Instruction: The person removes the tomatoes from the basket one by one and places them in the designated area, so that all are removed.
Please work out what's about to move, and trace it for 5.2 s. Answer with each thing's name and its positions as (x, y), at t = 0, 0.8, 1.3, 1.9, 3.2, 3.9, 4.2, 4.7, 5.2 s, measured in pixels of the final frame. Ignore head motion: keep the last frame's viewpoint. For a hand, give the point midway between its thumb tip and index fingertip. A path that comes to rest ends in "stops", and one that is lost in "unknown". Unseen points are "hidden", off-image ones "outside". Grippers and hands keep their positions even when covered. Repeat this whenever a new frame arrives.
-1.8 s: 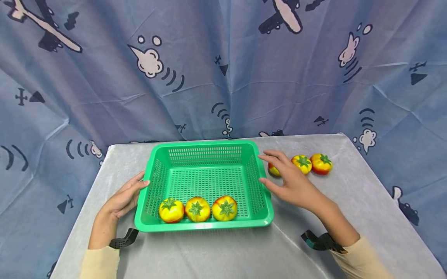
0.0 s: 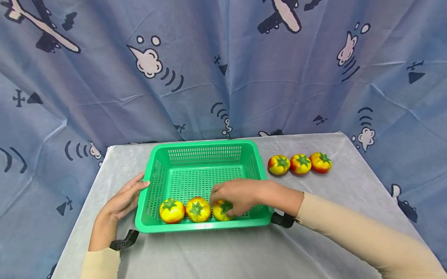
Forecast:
yellow-red tomato: (223, 209) (224, 209) (225, 201) (233, 183) (276, 167) (283, 177) (283, 177) (287, 179) (286, 184)
right hand: (227, 210) (230, 209) (230, 203) (237, 187) (282, 167) (287, 177) (288, 177) (292, 177) (292, 182)

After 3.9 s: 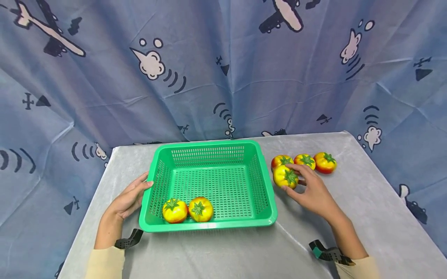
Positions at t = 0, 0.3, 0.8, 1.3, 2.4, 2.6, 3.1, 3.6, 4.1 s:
right hand: (291, 177) (292, 177) (296, 178) (296, 183) (295, 181) (295, 181) (297, 177) (289, 174) (270, 171)

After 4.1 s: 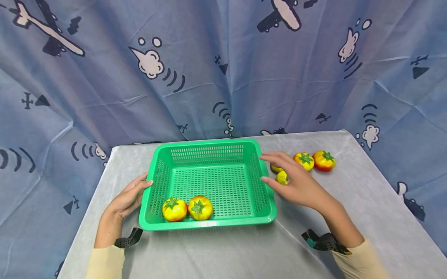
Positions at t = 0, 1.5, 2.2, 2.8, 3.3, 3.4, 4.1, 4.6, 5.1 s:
yellow-red tomato: (200, 208) (200, 208) (200, 208) (199, 207) (200, 203) (201, 201) (216, 186) (228, 179) (246, 175)
right hand: (269, 169) (209, 186) (206, 206) (204, 210) (205, 204) (206, 202) (220, 188) (233, 180) (251, 177)

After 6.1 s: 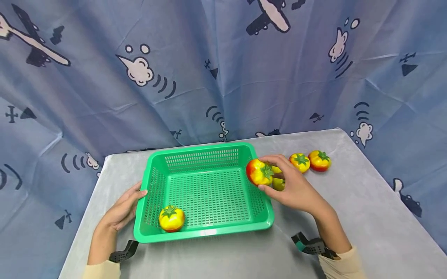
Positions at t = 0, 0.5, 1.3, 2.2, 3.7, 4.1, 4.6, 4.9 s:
yellow-red tomato: (260, 172) (265, 168) (279, 167) (303, 171) (305, 183) stops
right hand: (266, 173) (270, 168) (286, 166) (309, 171) (308, 181) (308, 179) (307, 172) (295, 174)

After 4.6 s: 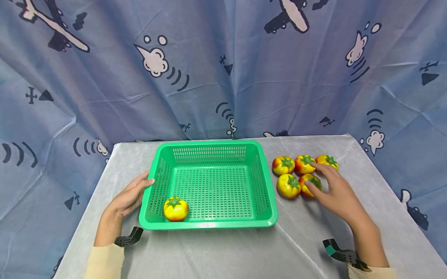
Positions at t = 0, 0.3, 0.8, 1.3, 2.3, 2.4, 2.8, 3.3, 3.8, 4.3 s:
right hand: (314, 175) (302, 175) (277, 177) (249, 176) (211, 183) (208, 184) (195, 193) (185, 202) (182, 207) (179, 212)

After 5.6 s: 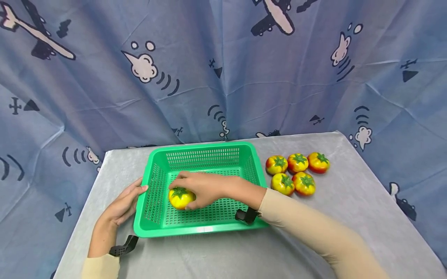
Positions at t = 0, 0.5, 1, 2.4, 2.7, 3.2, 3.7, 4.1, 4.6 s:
yellow-red tomato: (182, 198) (198, 191) (215, 188) (277, 168) (287, 168) (303, 166) (322, 168) (329, 175) (328, 181)
right hand: (187, 200) (203, 192) (219, 189) (282, 169) (292, 166) (307, 166) (326, 167) (332, 174) (331, 179)

